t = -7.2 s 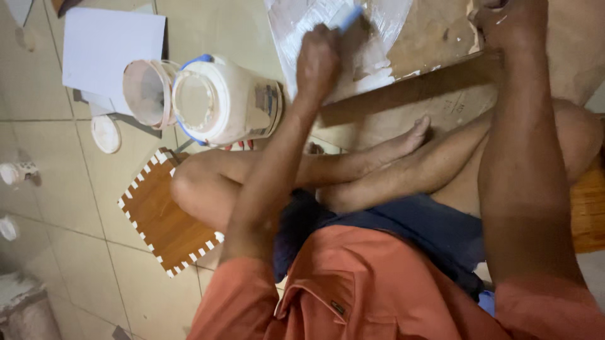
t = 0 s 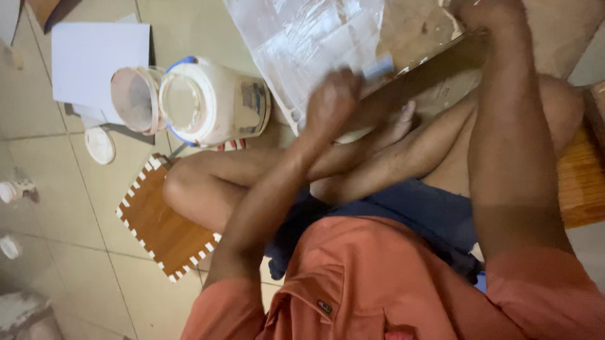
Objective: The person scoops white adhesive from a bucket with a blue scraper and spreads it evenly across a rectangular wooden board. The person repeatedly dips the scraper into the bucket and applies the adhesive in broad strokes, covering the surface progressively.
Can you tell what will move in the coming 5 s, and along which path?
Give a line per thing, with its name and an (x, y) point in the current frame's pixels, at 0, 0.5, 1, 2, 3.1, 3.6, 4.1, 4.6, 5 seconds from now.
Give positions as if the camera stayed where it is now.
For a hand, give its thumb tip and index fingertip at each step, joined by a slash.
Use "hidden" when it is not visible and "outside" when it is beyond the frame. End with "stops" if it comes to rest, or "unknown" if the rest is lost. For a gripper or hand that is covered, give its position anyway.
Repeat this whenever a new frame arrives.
blue plastic scraper: (376, 72) (400, 122) (294, 110) (172, 76) (206, 97) (210, 99) hidden hidden hidden
glue-coated rectangular wooden board: hidden hidden (322, 24) outside stops
left hand: (357, 81)/(356, 76) (378, 144)/(386, 132) (289, 115)/(295, 109) (166, 84)/(163, 80) (184, 102)/(189, 99) (195, 110)/(195, 106) (215, 108)/(214, 108) (223, 110)/(222, 111) (216, 115)/(215, 116)

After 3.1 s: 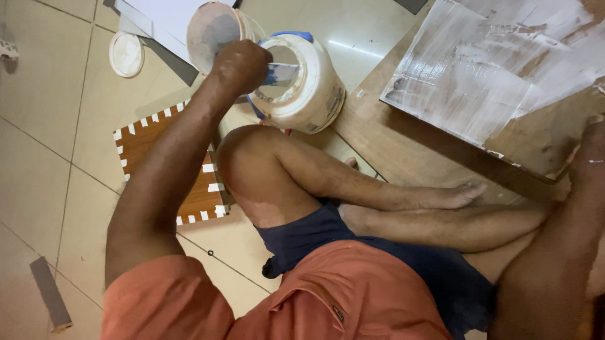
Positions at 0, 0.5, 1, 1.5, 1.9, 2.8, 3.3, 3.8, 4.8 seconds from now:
blue plastic scraper: (281, 75) (284, 79) hidden hidden hidden (267, 81) (251, 61) (227, 56) (572, 38)
glue-coated rectangular wooden board: (510, 71) (510, 71) (510, 71) (510, 71) (510, 71) (510, 71) (510, 71) (510, 71) (586, 67)
left hand: (259, 68)/(264, 67) (265, 81)/(266, 78) (275, 86)/(274, 85) (280, 91)/(278, 91) (271, 92)/(268, 91) (259, 83)/(256, 78) (240, 75)/(240, 63) (214, 58)/(217, 66) outside
right hand: (577, 129)/(587, 116) (575, 136)/(585, 122) (558, 139)/(570, 124) (562, 139)/(576, 120) (553, 141)/(567, 122) (532, 127)/(545, 110) (532, 129)/(541, 115) unknown

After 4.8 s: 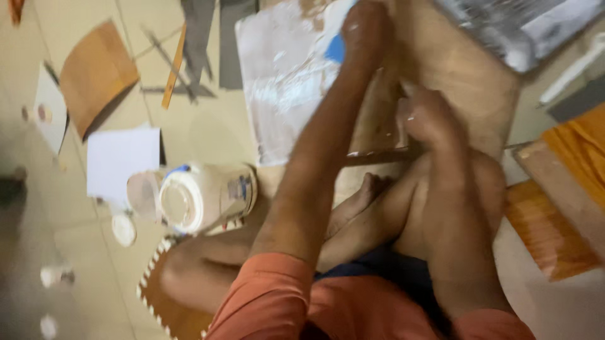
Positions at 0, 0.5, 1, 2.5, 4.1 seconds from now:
blue plastic scraper: (337, 42) (374, 73) (272, 170) (236, 126) (396, 119)
glue-coated rectangular wooden board: (317, 80) (316, 76) (300, 93) (302, 136) (333, 111)
left hand: (386, 6)/(383, 10) (427, 39)/(428, 45) (260, 167)/(265, 164) (223, 121)/(229, 118) (387, 117)/(386, 116)
right hand: (402, 104)/(405, 81) (410, 124)/(405, 112) (359, 100)/(357, 80) (330, 185)/(359, 152) (433, 68)/(447, 62)

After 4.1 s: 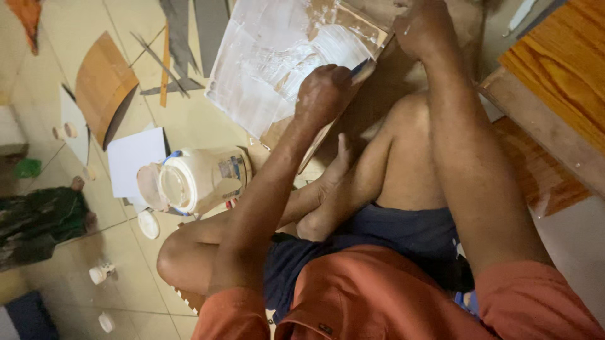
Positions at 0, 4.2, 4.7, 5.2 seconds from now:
blue plastic scraper: (360, 70) (381, 41) (383, 26) (334, 27)
left hand: (350, 69)/(350, 69) (367, 54)/(369, 43) (364, 41)/(368, 30) (333, 37)/(333, 26)

